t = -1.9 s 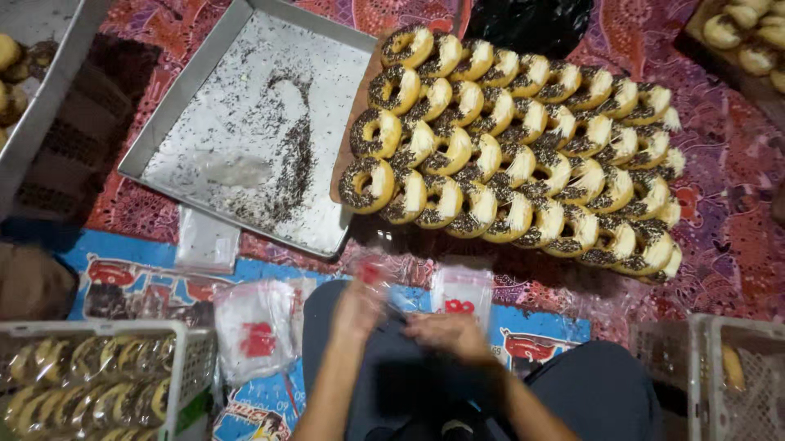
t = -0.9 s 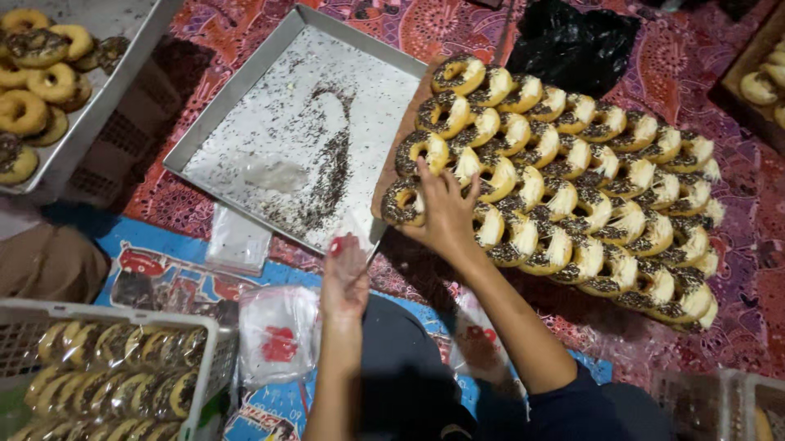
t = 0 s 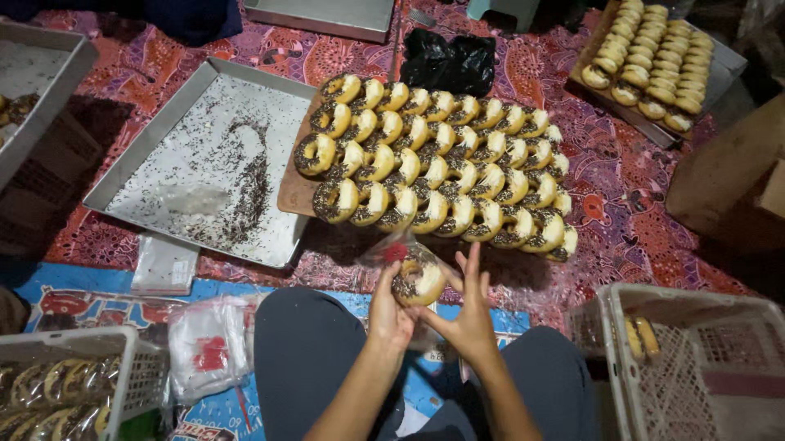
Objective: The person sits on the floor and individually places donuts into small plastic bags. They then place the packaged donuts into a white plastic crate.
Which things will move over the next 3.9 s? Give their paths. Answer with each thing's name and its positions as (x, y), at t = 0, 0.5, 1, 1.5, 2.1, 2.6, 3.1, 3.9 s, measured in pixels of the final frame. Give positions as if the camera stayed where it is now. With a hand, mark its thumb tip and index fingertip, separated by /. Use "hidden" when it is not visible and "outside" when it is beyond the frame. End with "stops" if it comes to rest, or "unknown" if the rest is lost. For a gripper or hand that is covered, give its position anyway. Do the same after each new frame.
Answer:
chocolate and cheese donut: (418, 282) (445, 315) (448, 383) (398, 387) (316, 355) (509, 270) (471, 281) (471, 281)
chocolate and cheese donut: (335, 200) (335, 200) (335, 200) (335, 200) (335, 200) (335, 200) (335, 200) (316, 207)
small clear bag with red logo: (402, 263) (443, 314) (449, 381) (398, 389) (315, 357) (509, 270) (471, 281) (471, 281)
small clear bag with red logo: (409, 310) (409, 310) (409, 310) (409, 310) (409, 310) (409, 310) (414, 318) (287, 272)
left hand: (400, 269)/(412, 266) (421, 298)/(430, 292) (424, 367)/(435, 363) (370, 359)/(393, 347) (298, 383)/(293, 376) (372, 320)/(364, 298) (399, 322)/(397, 277) (268, 269)/(291, 255)
right hand: (412, 304)/(477, 241) (457, 305)/(452, 293) (494, 348)/(482, 321) (388, 381)/(387, 371) (341, 354)/(352, 354) (489, 267)/(498, 267) (395, 299)/(400, 290) (328, 234)/(339, 162)

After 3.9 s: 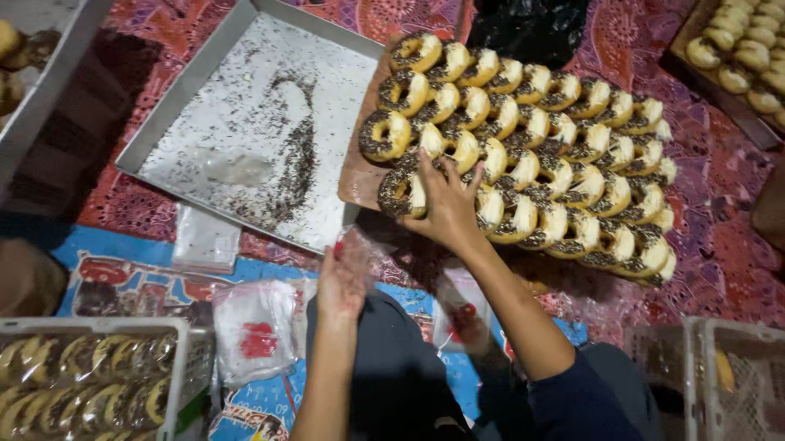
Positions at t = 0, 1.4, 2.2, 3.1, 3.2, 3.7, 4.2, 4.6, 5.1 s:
chocolate and cheese donut: (402, 195) (589, 408) (445, 409) (527, 270) (543, 281) stops
chocolate and cheese donut: (462, 202) (462, 202) (462, 202) (462, 202) (462, 202) (462, 202) (462, 202) (458, 287) (497, 303)
small clear bag with red logo: (350, 257) (595, 412) (446, 416) (527, 270) (543, 281) stops
small clear bag with red logo: (461, 312) (461, 312) (461, 312) (461, 312) (461, 312) (466, 314) (398, 283) (382, 266) (509, 307)
left hand: (324, 248)/(348, 234) (541, 355)/(555, 360) (403, 362)/(411, 347) (454, 324)/(440, 286) (450, 328)/(444, 278) (446, 322)/(444, 269) (367, 264)/(386, 260) (354, 259)/(377, 249) (483, 290)/(485, 278)
right hand: (404, 224)/(434, 143) (588, 388)/(584, 361) (453, 341)/(433, 339) (523, 272)/(535, 271) (515, 267)/(520, 263) (449, 288)/(454, 280) (433, 320)/(437, 278) (454, 315)/(517, 235) (510, 359)/(607, 296)

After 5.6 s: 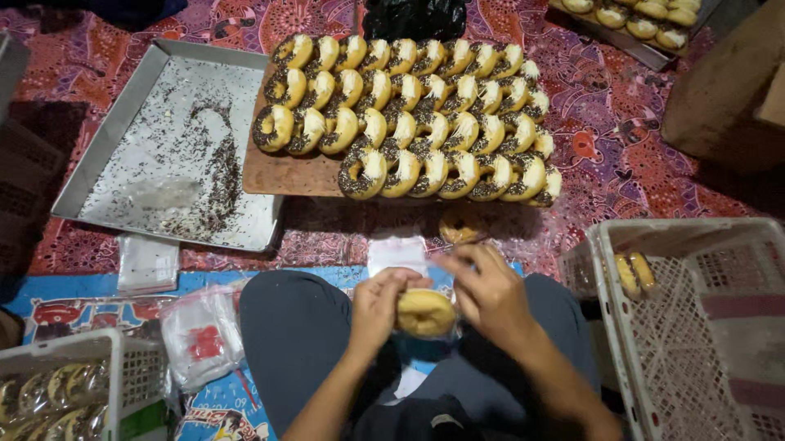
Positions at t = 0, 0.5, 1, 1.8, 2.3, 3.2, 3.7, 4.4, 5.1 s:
chocolate and cheese donut: (461, 227) (461, 227) (461, 227) (591, 241) (691, 252) (677, 265) stops
chocolate and cheese donut: (426, 312) (349, 304) (292, 297) (459, 243) (668, 269) (661, 266) stops
chocolate and cheese donut: (363, 173) (363, 173) (363, 173) (363, 173) (363, 173) (363, 173) (363, 173) (363, 173) (386, 246)
small clear bag with red logo: (461, 227) (461, 227) (461, 227) (591, 241) (691, 252) (677, 265) stops
small clear bag with red logo: (426, 310) (349, 303) (295, 297) (459, 242) (668, 269) (661, 266) stops
small clear bag with red logo: (397, 256) (397, 256) (397, 256) (397, 256) (397, 256) (397, 256) (385, 250) (347, 239) (316, 231)
left hand: (408, 274)/(424, 277) (406, 354)/(429, 333) (280, 336)/(272, 334) (449, 240)/(447, 231) (419, 287)/(415, 270) (386, 268)/(371, 257) (381, 253)/(350, 237) (345, 252)/(317, 255) (301, 238)/(320, 223)
right hand: (446, 289)/(439, 266) (440, 372)/(435, 360) (330, 299)/(330, 294) (465, 234)/(464, 236) (657, 284)/(731, 251) (476, 228)/(481, 228) (409, 243)/(415, 243) (369, 264)/(368, 238) (373, 271)/(420, 179)

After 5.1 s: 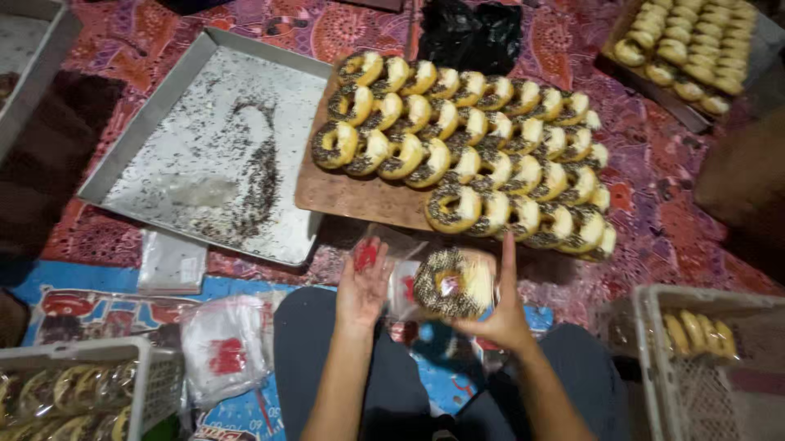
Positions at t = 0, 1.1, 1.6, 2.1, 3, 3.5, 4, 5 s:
chocolate and cheese donut: (453, 284) (506, 379) (478, 427) (346, 316) (487, 264) stops
chocolate and cheese donut: (453, 208) (453, 208) (453, 208) (453, 208) (453, 208) (453, 208) (474, 273) (483, 355)
small clear bag with red logo: (374, 255) (525, 389) (483, 429) (346, 318) (487, 264) stops
small clear bag with red logo: (407, 288) (407, 288) (407, 288) (407, 288) (416, 293) (398, 278) (397, 263) (487, 354)
left hand: (345, 255)/(365, 241) (479, 329)/(495, 335) (489, 411)/(508, 407) (322, 343)/(318, 343) (408, 300)/(393, 261) (380, 265)/(395, 271) (371, 254)/(397, 247) (474, 326)/(486, 325)
right hand: (436, 308)/(499, 221) (518, 356)/(509, 331) outside/(463, 389) (381, 312)/(379, 311) (406, 277)/(406, 273) (425, 305)/(416, 292) (460, 301)/(516, 216) (524, 333)/(517, 315)

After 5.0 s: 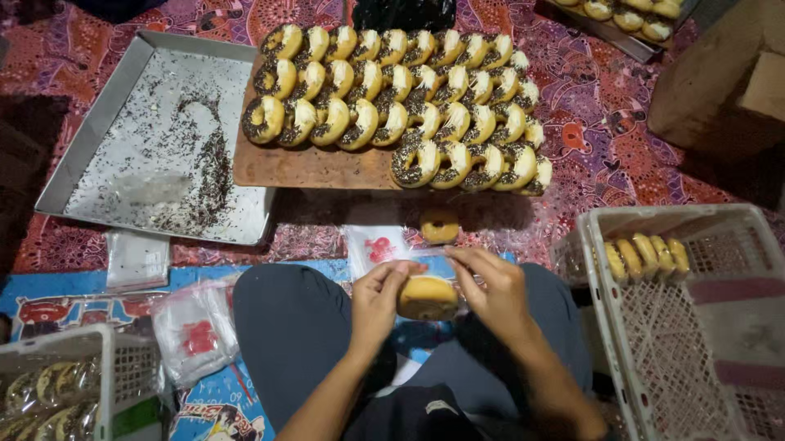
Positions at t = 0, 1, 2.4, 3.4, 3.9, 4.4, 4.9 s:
chocolate and cheese donut: (427, 298) (340, 285) (445, 233) stops
chocolate and cheese donut: (416, 164) (416, 164) (416, 164) (420, 186) (411, 257) (427, 284) (419, 392)
small clear bag with red logo: (426, 294) (340, 283) (445, 233) stops
small clear bag with red logo: (377, 250) (377, 250) (385, 261) (351, 214) (392, 230) (425, 285) (418, 392)
left hand: (407, 268)/(422, 267) (305, 283)/(308, 277) (377, 265)/(362, 230) (326, 220)/(345, 214) (395, 237)/(392, 230) (407, 281)/(409, 265) (422, 372)/(437, 369)
right hand: (458, 269)/(450, 253) (365, 266)/(358, 269) (375, 242)/(367, 241) (418, 216)/(436, 137) (404, 276)/(467, 207) (440, 261)/(434, 255) (479, 317)/(463, 260)

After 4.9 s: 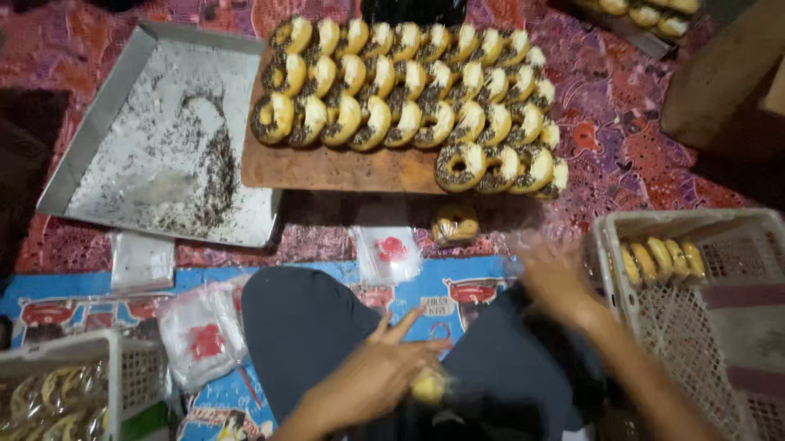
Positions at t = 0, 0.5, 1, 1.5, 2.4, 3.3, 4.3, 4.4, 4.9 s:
chocolate and cheese donut: (466, 228) (466, 228) (466, 228) (519, 251) (627, 297) hidden hidden hidden hidden
chocolate and cheese donut: (448, 228) (448, 228) (448, 228) (502, 251) (613, 297) hidden hidden hidden hidden
chocolate and cheese donut: (428, 385) (357, 293) (374, 280) (449, 246) (592, 298) (644, 280) hidden hidden hidden
chocolate and cheese donut: (272, 119) (272, 119) (272, 119) (272, 119) (272, 119) (272, 119) (272, 119) (273, 130) (333, 208)
small clear bag with red logo: (466, 228) (466, 228) (466, 228) (519, 251) (627, 297) hidden hidden hidden hidden
small clear bag with red logo: (448, 228) (448, 228) (448, 228) (502, 251) (613, 297) hidden hidden hidden hidden
small clear bag with red logo: (428, 385) (356, 294) (375, 278) (454, 242) (595, 297) (644, 280) hidden hidden hidden
small clear bag with red logo: (388, 252) (388, 252) (388, 252) (388, 252) (388, 252) (388, 252) (238, 236) (236, 231) (263, 192)
left hand: (431, 364)/(446, 361) (323, 290)/(328, 286) (352, 301)/(350, 292) (429, 264)/(425, 257) (400, 301)/(405, 284) (359, 250)/(352, 247) (230, 249)/(246, 236) (217, 240)/(234, 224) (258, 196)/(277, 180)
right hand: (486, 308)/(471, 251) (380, 267)/(367, 267) (404, 280)/(398, 276) (455, 254)/(457, 234) (611, 302)/(624, 288) (517, 300)/(508, 289) (278, 175)/(281, 111) (273, 162)/(264, 82) (334, 240)/(362, 157)

